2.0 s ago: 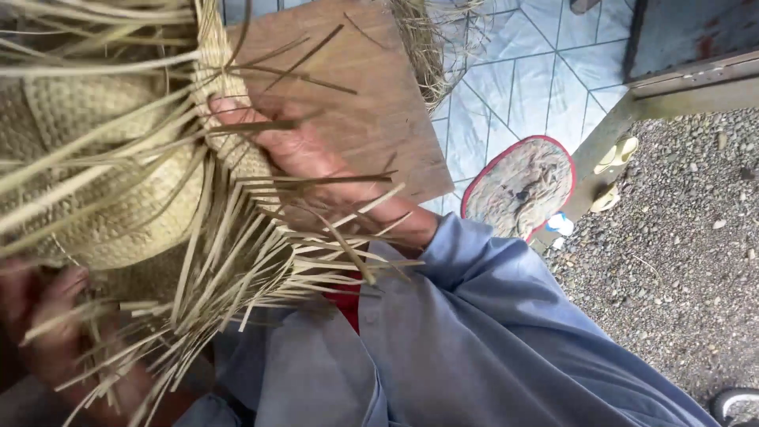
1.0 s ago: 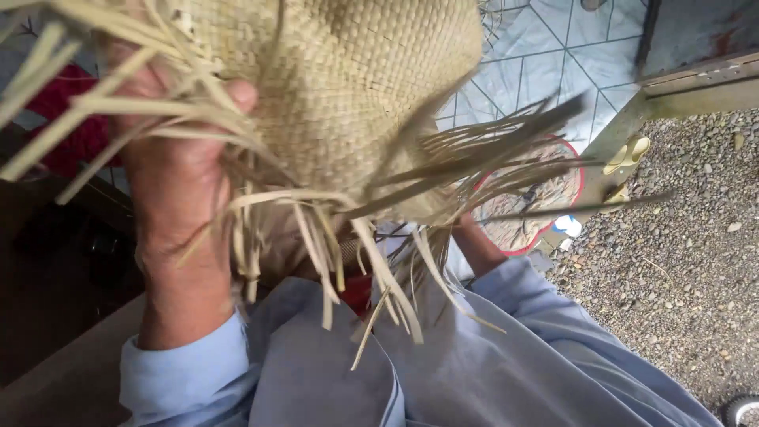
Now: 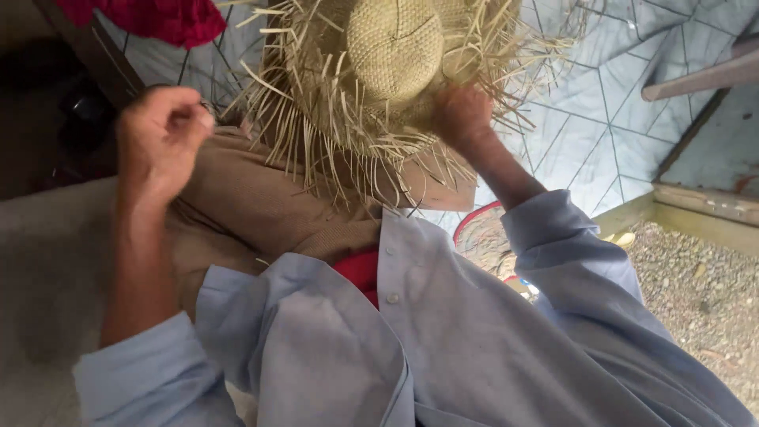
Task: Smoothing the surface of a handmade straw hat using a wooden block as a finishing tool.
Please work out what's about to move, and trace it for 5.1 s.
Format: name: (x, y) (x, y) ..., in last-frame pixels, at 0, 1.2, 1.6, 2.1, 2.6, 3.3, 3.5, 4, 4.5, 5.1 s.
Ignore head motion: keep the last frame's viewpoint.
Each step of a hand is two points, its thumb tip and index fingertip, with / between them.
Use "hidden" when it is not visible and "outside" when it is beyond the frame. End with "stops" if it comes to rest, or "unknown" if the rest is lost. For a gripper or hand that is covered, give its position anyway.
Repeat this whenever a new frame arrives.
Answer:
woven straw hat with frayed brim: (394, 50) (372, 70) (383, 67) (362, 67) (363, 87) (332, 77) (335, 85) (364, 76) (330, 70) (351, 78)
small wooden smoothing block: hidden hidden (403, 220) (459, 92) (434, 155) (447, 123) (446, 142) (410, 177) (382, 231) (418, 133)
left hand: (208, 114)/(198, 96) (300, 181)/(295, 149) (373, 173)/(383, 146) (325, 174)/(351, 151) (433, 209)/(442, 166) (317, 203)/(368, 183) (298, 170)/(317, 126) (359, 92)/(350, 16) (373, 159)/(374, 149) (436, 204)/(443, 175)
right hand: (438, 116)/(444, 113) (352, 205)/(331, 180) (377, 229)/(370, 190) (425, 90)/(433, 79) (430, 124)/(432, 109) (443, 131)/(454, 117) (442, 148)/(446, 138) (403, 187)/(404, 177) (371, 240)/(375, 217) (410, 127)/(402, 107)

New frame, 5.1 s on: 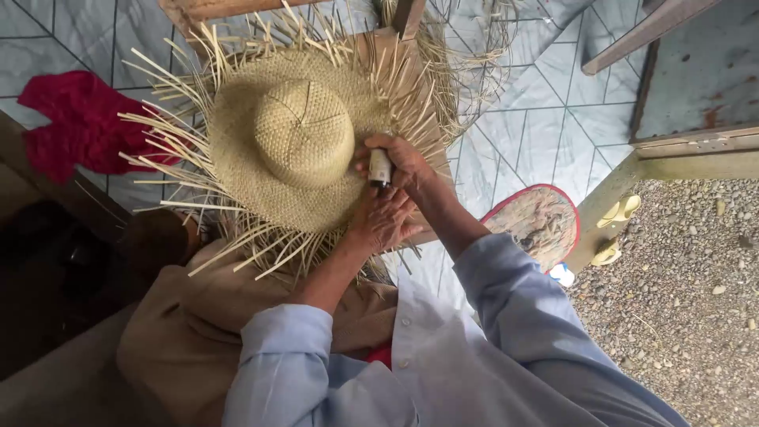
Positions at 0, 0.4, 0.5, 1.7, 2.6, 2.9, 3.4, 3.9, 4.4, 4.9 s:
woven straw hat with frayed brim: (302, 138) (306, 132) (300, 122) (303, 127) (307, 174) (305, 168) (299, 151) (303, 159) (303, 153) (307, 151)
small wooden smoothing block: (379, 165) (398, 115) (386, 120) (379, 84) (438, 200) (383, 189) (410, 108) (371, 122) (371, 126) (364, 81)
left hand: (422, 225)/(419, 196) (365, 210)/(375, 188) (291, 179)/(303, 173) (368, 246)/(388, 211) (335, 230)/(352, 229) (406, 222)/(401, 192) (392, 217)/(389, 194) (373, 195)/(376, 186) (376, 203)/(383, 190) (370, 199)/(379, 184)
right hand: (369, 161)/(358, 148) (380, 89)/(374, 79) (365, 103)/(360, 106) (359, 61)/(361, 32) (420, 211)/(421, 182) (369, 162)/(356, 160) (405, 81)/(408, 68) (358, 107)/(363, 123) (359, 107)/(361, 106) (355, 74)/(352, 83)

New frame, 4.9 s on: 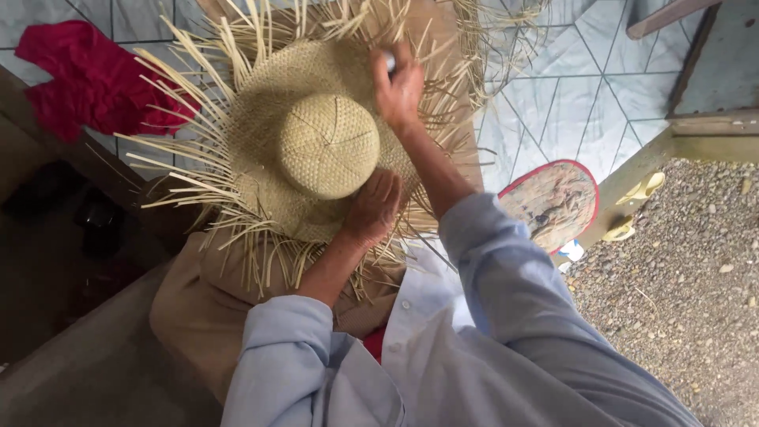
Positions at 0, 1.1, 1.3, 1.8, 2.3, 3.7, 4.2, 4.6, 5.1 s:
small wooden smoothing block: (389, 65) hidden hidden hidden (380, 123) (380, 132) (382, 131) (383, 131) (395, 152)
right hand: (380, 59)/(374, 66) (349, 43)/(346, 46) (345, 37)/(342, 50) (343, 42)/(344, 42) (370, 110)/(372, 113) (386, 97)/(378, 110) (339, 28)/(341, 43) (387, 85)/(381, 81) (407, 115)/(399, 127)

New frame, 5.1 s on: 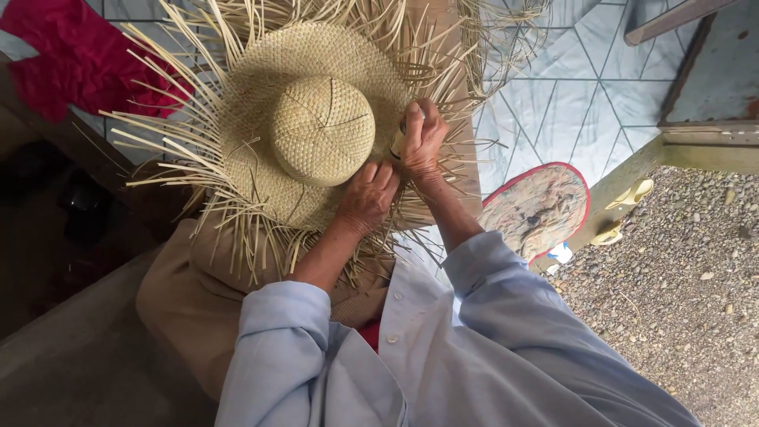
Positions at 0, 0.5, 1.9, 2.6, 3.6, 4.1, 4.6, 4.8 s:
small wooden smoothing block: (400, 140) (398, 133) (394, 140) (390, 130) (405, 114) (407, 64) (398, 124) (402, 88)
left hand: (389, 183)/(394, 175) (389, 186)/(395, 177) (389, 182)/(393, 177) (386, 175)/(394, 166) (382, 175)/(390, 166) (379, 176)/(389, 158) (388, 177)/(394, 161) (390, 176)/(393, 163)
right hand: (415, 103)/(405, 115) (400, 110)/(395, 117) (407, 102)/(395, 117) (411, 89)/(395, 99) (431, 78)/(411, 91) (433, 18)/(411, 39) (418, 74)/(404, 95) (419, 48)/(411, 66)

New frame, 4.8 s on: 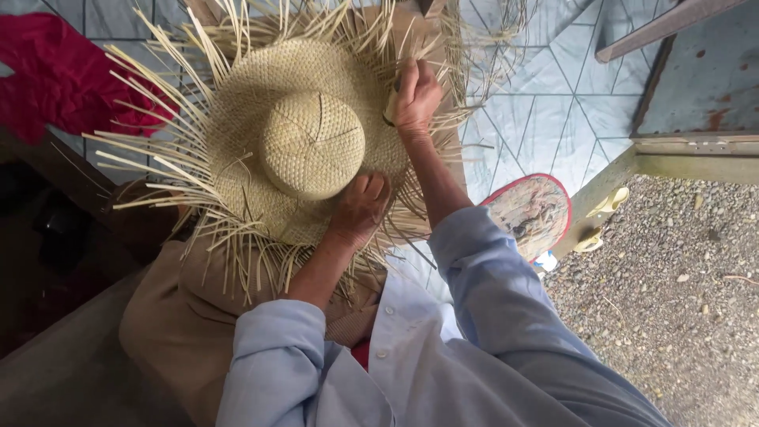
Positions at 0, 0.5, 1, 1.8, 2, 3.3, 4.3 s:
small wooden smoothing block: (393, 104) (373, 81) (378, 114) (387, 88) (389, 129) hidden hidden
left hand: (383, 189)/(385, 177) (379, 185)/(386, 169) (380, 180)/(388, 172) (375, 185)/(389, 169) (379, 186)/(391, 169) (378, 181)/(394, 162) (379, 183)/(389, 166)
right hand: (409, 66)/(401, 83) (388, 38)/(386, 34) (398, 73)/(382, 87) (406, 47)/(393, 64) (404, 85)/(394, 102) (362, 44)/(356, 48) (363, 48)/(360, 60)

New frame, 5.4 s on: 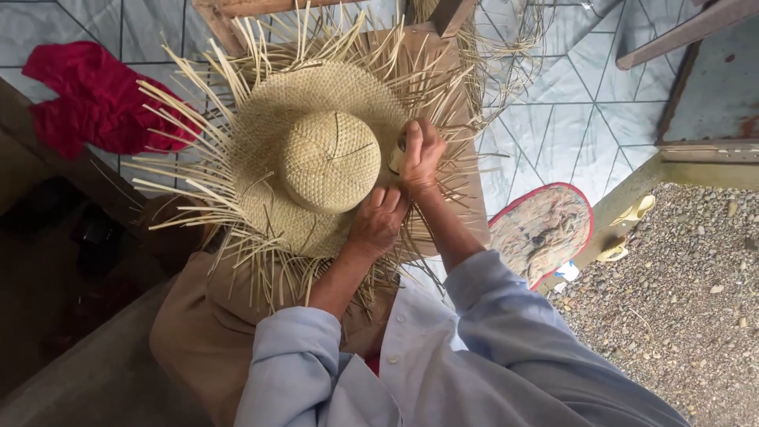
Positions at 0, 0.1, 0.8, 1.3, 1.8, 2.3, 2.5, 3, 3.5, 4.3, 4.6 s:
small wooden smoothing block: (398, 157) (394, 133) (398, 114) (370, 82) (380, 117) (390, 154) (372, 89) (392, 131) (397, 155) (397, 102) (388, 167)
right hand: (416, 116)/(400, 129) (412, 94)/(397, 108) (417, 75)/(406, 88) (370, 47)/(371, 53) (369, 77)/(367, 89) (398, 108)/(389, 124) (380, 49)/(373, 74) (402, 92)/(395, 105) (407, 112)/(400, 126) (413, 64)/(407, 66) (401, 120)/(393, 135)

